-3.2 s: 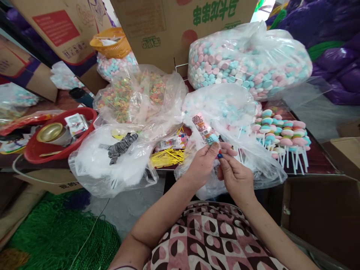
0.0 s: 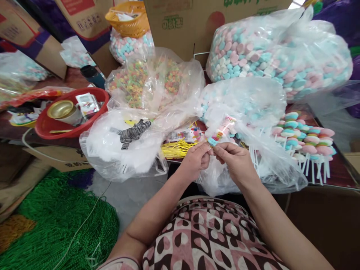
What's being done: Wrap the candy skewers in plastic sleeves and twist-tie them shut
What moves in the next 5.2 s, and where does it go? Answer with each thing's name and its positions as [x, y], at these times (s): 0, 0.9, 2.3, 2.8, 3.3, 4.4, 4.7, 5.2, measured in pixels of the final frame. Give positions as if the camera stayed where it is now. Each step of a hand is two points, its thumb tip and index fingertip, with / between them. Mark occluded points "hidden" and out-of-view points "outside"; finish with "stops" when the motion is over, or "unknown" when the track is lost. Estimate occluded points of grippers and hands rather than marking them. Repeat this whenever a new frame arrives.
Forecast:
pink candy skewer in printed sleeve: [221, 132] [221, 128] [226, 176] [311, 224] hidden hidden hidden hidden
gold twist tie: [212, 149] [214, 145] [219, 153] hidden hidden hidden hidden hidden
clear printed plastic sleeve: hidden hidden hidden hidden hidden [191, 132] [226, 146] [243, 155]
left hand: [211, 142]/[209, 154] [214, 140]/[213, 153] [213, 160]/[224, 163] [235, 175]/[248, 178] [219, 159]/[228, 160] [190, 127]/[191, 131] [224, 146]/[224, 145] [238, 154]/[230, 156]
right hand: [213, 146]/[213, 152] [217, 145]/[214, 147] [217, 149]/[217, 152] [317, 205]/[309, 207] unknown

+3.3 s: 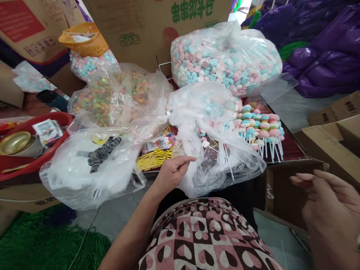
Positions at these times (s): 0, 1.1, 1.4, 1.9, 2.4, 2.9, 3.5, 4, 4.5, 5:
clear printed plastic sleeve: hidden [165, 141] [190, 149] [206, 155] [211, 152] [220, 153] [212, 150] [193, 139] [184, 143] [188, 151]
blue and white candy skewer: hidden hidden hidden hidden hidden hidden hidden [260, 112] [237, 145] [223, 156]
left hand: [188, 163]/[197, 162] [162, 136]/[165, 139] [187, 151]/[190, 148] [199, 155]/[197, 158] [203, 152]/[199, 160] [217, 156]/[211, 160] [203, 146]/[200, 157] [184, 137]/[188, 148] [176, 140]/[180, 151] [181, 145]/[181, 155]

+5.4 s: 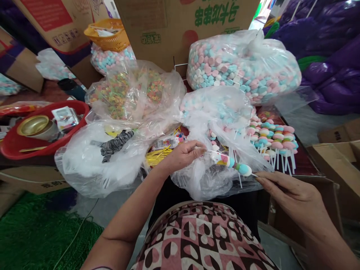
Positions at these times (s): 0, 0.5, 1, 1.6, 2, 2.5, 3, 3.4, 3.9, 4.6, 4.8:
clear printed plastic sleeve: [210, 154] [210, 145] [212, 145] [203, 145] [195, 140] [198, 138] [193, 142] [193, 145] [193, 142] [201, 141] [216, 137]
blue and white candy skewer: [231, 162] [224, 155] [224, 155] [218, 157] [211, 159] [210, 157] [209, 159] [208, 159] [202, 153] [202, 143] [217, 138]
left hand: [207, 149]/[205, 154] [172, 148]/[212, 134] [186, 137]/[208, 137] [216, 151]/[218, 151] [201, 139]/[211, 131] [217, 145]/[217, 154] [206, 140]/[207, 132] [198, 135]/[203, 143] [207, 138]/[209, 146] [221, 153]/[223, 153] [224, 158]/[220, 163]
right hand: [257, 180]/[252, 177] [246, 175]/[244, 172] [239, 175]/[236, 172] [235, 174]/[230, 174] [228, 175]/[222, 176] [222, 174]/[215, 180] [220, 176]/[216, 171] [223, 175]/[218, 179] [219, 177]/[215, 176] [216, 171]/[212, 177] [223, 168]/[217, 173]

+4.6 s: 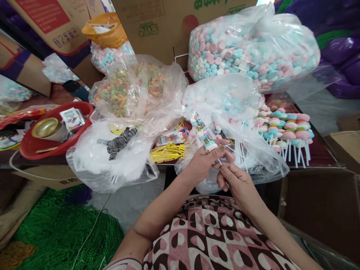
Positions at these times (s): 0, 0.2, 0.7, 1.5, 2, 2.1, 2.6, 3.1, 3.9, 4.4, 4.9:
clear printed plastic sleeve: [204, 134] [220, 129] [211, 137] [211, 134] [222, 146] [221, 141] [212, 136] [133, 128] [143, 130] [174, 128] [185, 129]
blue and white candy skewer: [205, 137] [221, 131] [211, 137] [211, 134] [221, 148] [220, 143] [211, 138] [133, 129] [143, 131] [175, 129] [185, 130]
gold twist tie: hidden hidden hidden hidden hidden hidden hidden [165, 148] [176, 139] [181, 147] [187, 147]
left hand: [226, 146]/[228, 146] [229, 150]/[225, 156] [226, 161]/[219, 169] [227, 149]/[233, 147] [227, 166]/[224, 179] [223, 160]/[219, 165] [208, 154]/[208, 161] [140, 139]/[148, 147] [147, 140]/[155, 147] [178, 141]/[178, 151] [183, 141]/[187, 152]
right hand: [221, 165]/[217, 170] [228, 162]/[223, 166] [228, 161]/[223, 166] [217, 170]/[222, 186] [217, 145]/[211, 140] [211, 142]/[211, 137] [206, 139]/[213, 134] [170, 147]/[168, 148] [181, 136]/[181, 139] [181, 143]/[183, 144] [189, 148]/[190, 150]

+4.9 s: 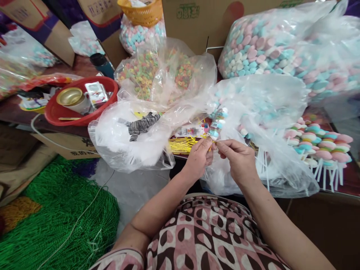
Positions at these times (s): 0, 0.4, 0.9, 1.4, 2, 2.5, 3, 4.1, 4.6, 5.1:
clear printed plastic sleeve: [218, 124] [238, 136] [227, 124] [228, 122] [246, 144] [212, 123] [205, 129] hidden hidden hidden
blue and white candy skewer: [218, 124] [238, 137] [227, 124] [228, 123] [246, 144] [212, 123] [207, 130] hidden hidden hidden
gold twist tie: [214, 143] [218, 154] [219, 139] [221, 138] [220, 140] [219, 142] [226, 139] hidden hidden hidden
left hand: [214, 135]/[213, 148] [223, 146]/[217, 161] [219, 132]/[217, 147] unknown
right hand: [217, 143]/[216, 146] [222, 151]/[219, 148] [221, 140]/[221, 144] [225, 140]/[219, 142] [235, 128]/[235, 132] [228, 139]/[223, 143] [224, 142]/[223, 145] unknown

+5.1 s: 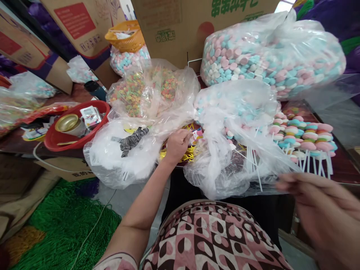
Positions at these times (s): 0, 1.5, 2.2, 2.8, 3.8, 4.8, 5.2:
clear printed plastic sleeve: [192, 137] [244, 164] [252, 159] [262, 160] [251, 146] [235, 143] [229, 149]
pink candy skewer: hidden hidden hidden hidden [325, 138] [316, 155] [269, 163]
left hand: [191, 133]/[193, 136] [233, 168]/[228, 172] [234, 160]/[227, 166] [238, 152]/[225, 164] [228, 142]/[217, 155] [215, 138]/[211, 151] [209, 141]/[210, 152]
right hand: [282, 177]/[278, 170] [244, 164]/[245, 171] [251, 157]/[250, 173] [266, 155]/[261, 177] [313, 155]/[308, 163] [331, 180]/[317, 181] [302, 183]/[289, 183]

